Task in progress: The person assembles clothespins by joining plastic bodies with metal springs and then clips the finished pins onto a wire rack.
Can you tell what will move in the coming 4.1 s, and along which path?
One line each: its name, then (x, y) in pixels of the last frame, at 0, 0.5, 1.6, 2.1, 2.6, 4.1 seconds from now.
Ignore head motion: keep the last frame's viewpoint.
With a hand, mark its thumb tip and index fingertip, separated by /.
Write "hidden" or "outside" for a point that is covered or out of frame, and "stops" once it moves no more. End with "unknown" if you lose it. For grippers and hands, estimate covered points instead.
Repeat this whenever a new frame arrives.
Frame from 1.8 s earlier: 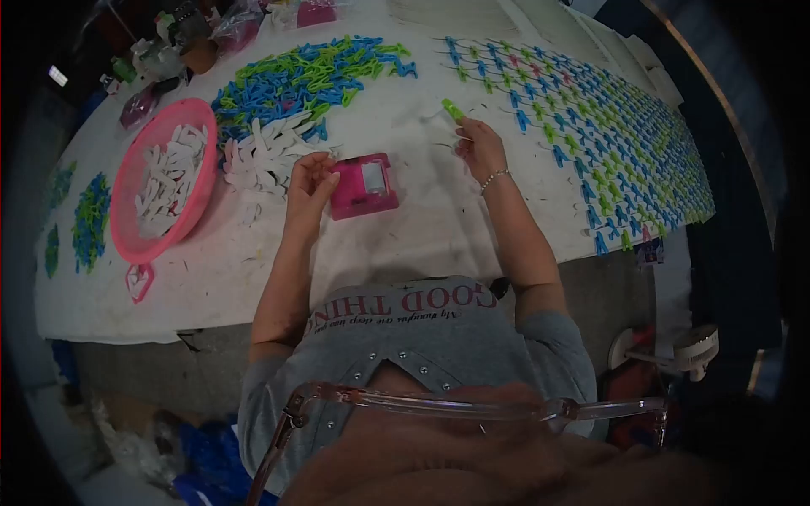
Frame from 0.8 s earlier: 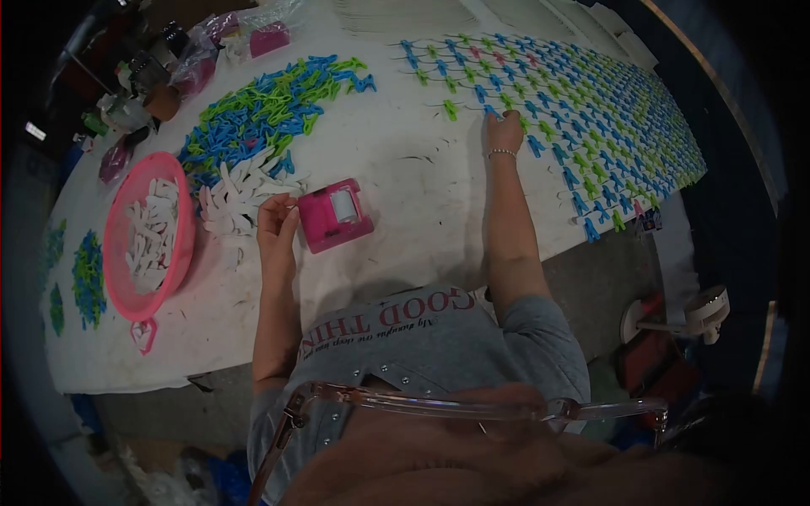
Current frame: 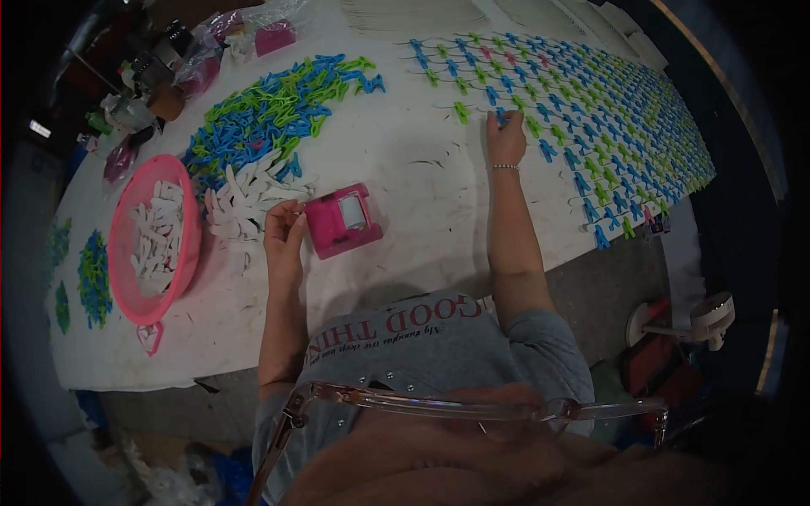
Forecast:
flat white strip: hidden hidden hidden hidden (222, 178) (367, 201)
left hand: (301, 217)/(294, 202) (300, 218)/(293, 202) (240, 188)/(240, 184) (276, 152)/(270, 152) (204, 167)/(201, 162) (351, 218)/(347, 213)
right hand: (492, 114)/(507, 120) (461, 110)/(474, 110) (404, 134)/(417, 137) (400, 144)/(410, 143) (372, 147)/(377, 147) (383, 195)/(373, 188)

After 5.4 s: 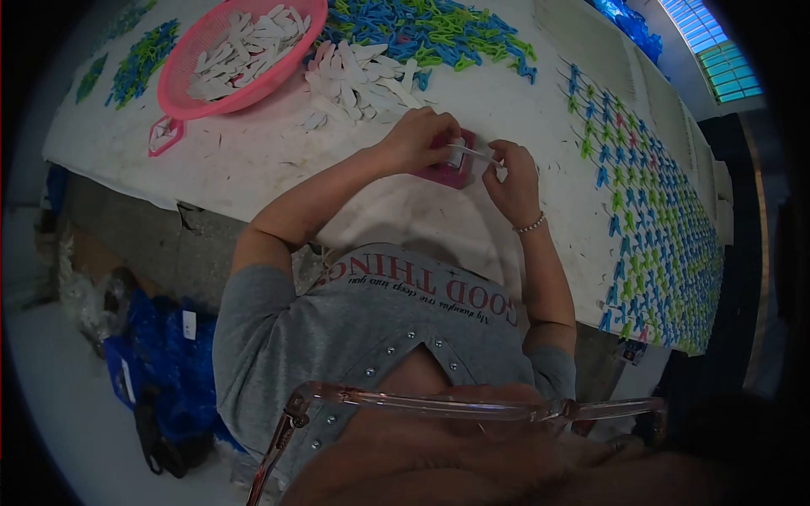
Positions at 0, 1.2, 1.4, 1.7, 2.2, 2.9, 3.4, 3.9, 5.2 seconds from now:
green plastic clothespin: hidden (483, 76) (492, 105) (468, 138) (465, 136) (572, 123) stops
flat white strip: (472, 152) (431, 110) (433, 120) (443, 120) (449, 118) (561, 113) (563, 112) hidden hidden
left hand: (449, 150)/(452, 137) (425, 133)/(424, 111) (426, 137)/(427, 113) (429, 146)/(432, 121) (430, 145)/(434, 121) (417, 115)/(413, 95) (393, 98)/(391, 82) (421, 75)/(412, 61) (424, 132)/(428, 125)
right hand: (492, 167)/(492, 147) (481, 88)/(491, 88) (495, 116)/(509, 116) (481, 153)/(496, 148) (472, 156)/(485, 145) (568, 126)/(564, 126) (571, 121)/(562, 126) (523, 122)/(522, 126) (460, 149)/(458, 142)

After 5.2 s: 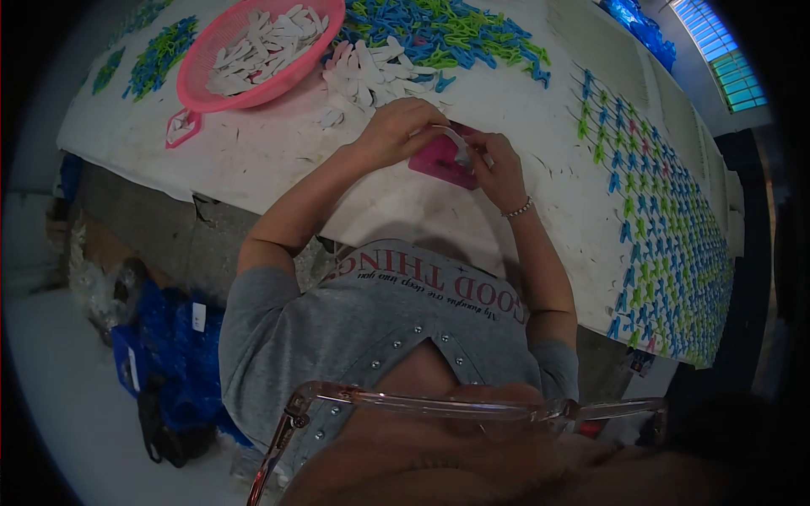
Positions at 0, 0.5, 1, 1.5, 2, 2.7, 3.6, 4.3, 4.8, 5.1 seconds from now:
blue plastic clothespin: hidden hidden hidden hidden hidden hidden (501, 97) (481, 135) (563, 140) (602, 197)
flat white strip: (454, 138) (494, 152) (474, 129) (470, 151) (493, 156) (419, 84) (442, 101) (474, 119) (552, 133) (589, 187)
left hand: (438, 131)/(442, 124) (467, 152)/(467, 146) (466, 140)/(469, 121) (448, 149)/(454, 132) (466, 153)/(477, 140) (427, 104)/(429, 86) (433, 121)/(434, 100) (455, 146)/(459, 118) (418, 111)/(413, 92) (426, 115)/(422, 97)
right hand: (473, 149)/(472, 142) (512, 157)/(512, 145) (477, 152)/(484, 132) (487, 163)/(487, 147) (510, 169)/(510, 149) (477, 85)/(480, 75) (512, 111)/(516, 94) (495, 155)/(499, 140) (571, 151)/(561, 153) (607, 206)/(597, 205)

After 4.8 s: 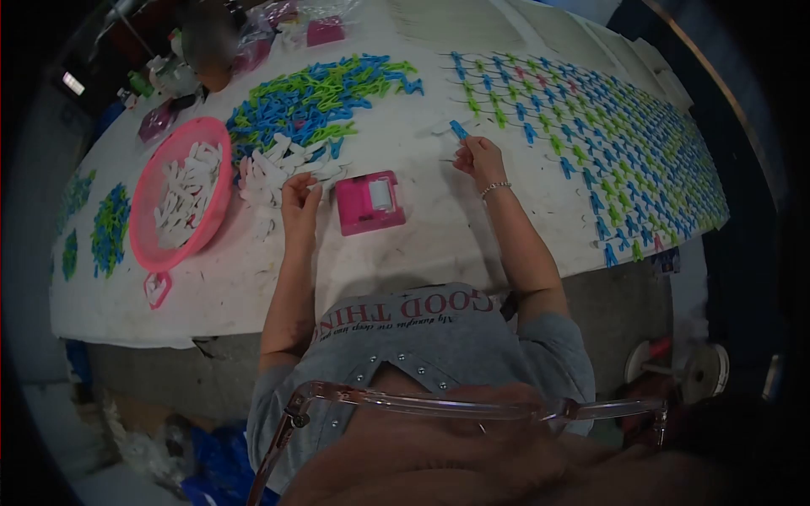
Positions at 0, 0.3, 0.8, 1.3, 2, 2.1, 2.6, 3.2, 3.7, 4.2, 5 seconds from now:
blue plastic clothespin: (458, 130) (523, 153) (538, 153) stops
flat white strip: (443, 132) (505, 154) (528, 148) hidden hidden hidden hidden hidden hidden hidden hidden
left hand: (319, 188)/(308, 174) (328, 187)/(318, 174) (324, 190)/(316, 176) (297, 181)/(306, 174) (232, 277)/(229, 272) (233, 281)/(228, 275) (250, 298)/(230, 285) (244, 289)/(217, 278) (249, 288)/(220, 274) (278, 298)/(262, 282) (266, 216)/(262, 211)
right hand: (468, 135)/(462, 143) (530, 158)/(522, 163) (547, 158)/(540, 160) (541, 153)/(536, 164) (483, 173)/(485, 178) (484, 175)/(485, 180) (481, 185)/(483, 187) (483, 184)/(485, 188) stops

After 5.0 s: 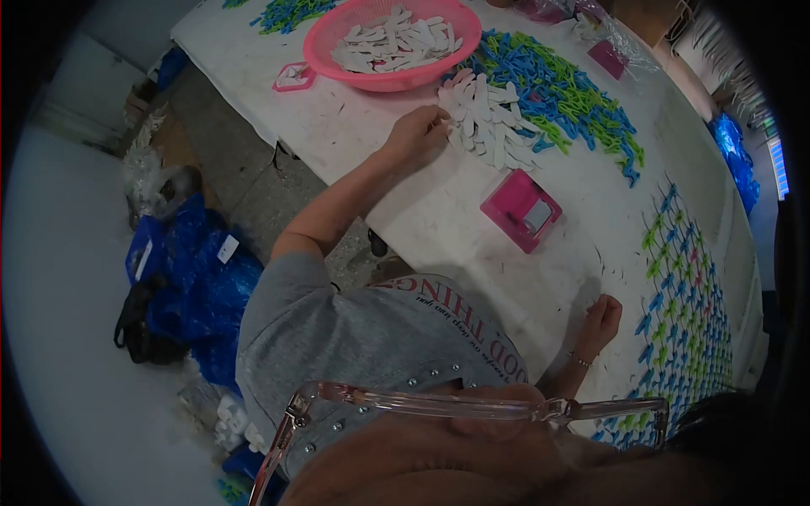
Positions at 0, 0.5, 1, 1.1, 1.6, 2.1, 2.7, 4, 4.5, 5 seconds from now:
flat white strip: hidden hidden (477, 90) (513, 121) (542, 204) (536, 208) (570, 217) (567, 236) (540, 169) (529, 171)
left hand: (447, 128)/(446, 122) (467, 95)/(459, 88) (467, 92)/(471, 78) (490, 126)/(498, 116) (529, 194)/(541, 192) (518, 195)/(524, 192) (543, 220)/(544, 215) (545, 228)/(555, 217) (524, 186)/(527, 163) (517, 182)/(523, 162)
right hand: (604, 298)/(600, 299) (604, 296)/(601, 298) (590, 258)/(592, 254) (563, 237)/(568, 228) (549, 220)/(551, 210) (549, 227)/(549, 217) (571, 228)/(584, 213) (579, 253)/(586, 233) (569, 175)/(578, 168) (581, 187)/(587, 189)

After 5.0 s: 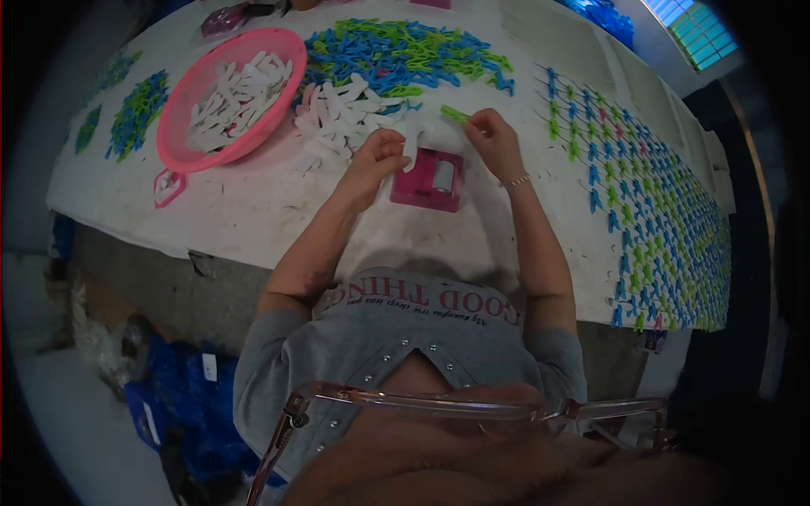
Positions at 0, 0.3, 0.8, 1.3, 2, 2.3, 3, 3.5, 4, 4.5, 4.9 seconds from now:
green plastic clothespin: (454, 115) (452, 162) (442, 165) (567, 175) (574, 175) stops
flat white strip: (411, 144) (418, 145) (428, 150) (550, 171) (563, 166) hidden hidden hidden hidden hidden hidden
flat white strip: hidden hidden hidden hidden hidden (404, 133) (428, 140) (434, 167) (457, 174) (467, 155) (433, 167)
left hand: (406, 160)/(402, 140) (412, 167)/(408, 144) (415, 175)/(415, 148) (404, 150)/(402, 131) (373, 126)/(368, 115) (391, 130)/(395, 123) (406, 116)/(406, 110) (412, 168)/(417, 161) (427, 175)/(427, 168) (447, 183)/(447, 173) (420, 173)/(427, 153)
right hand: (466, 127)/(471, 125) (472, 177)/(481, 169) (460, 180)/(466, 168) (570, 182)/(562, 183) (573, 175)/(565, 179) (528, 157)/(522, 166) (479, 162)/(479, 153) (452, 174)/(451, 165) (477, 183)/(475, 173) (459, 176)/(464, 149) (448, 180)/(445, 160)

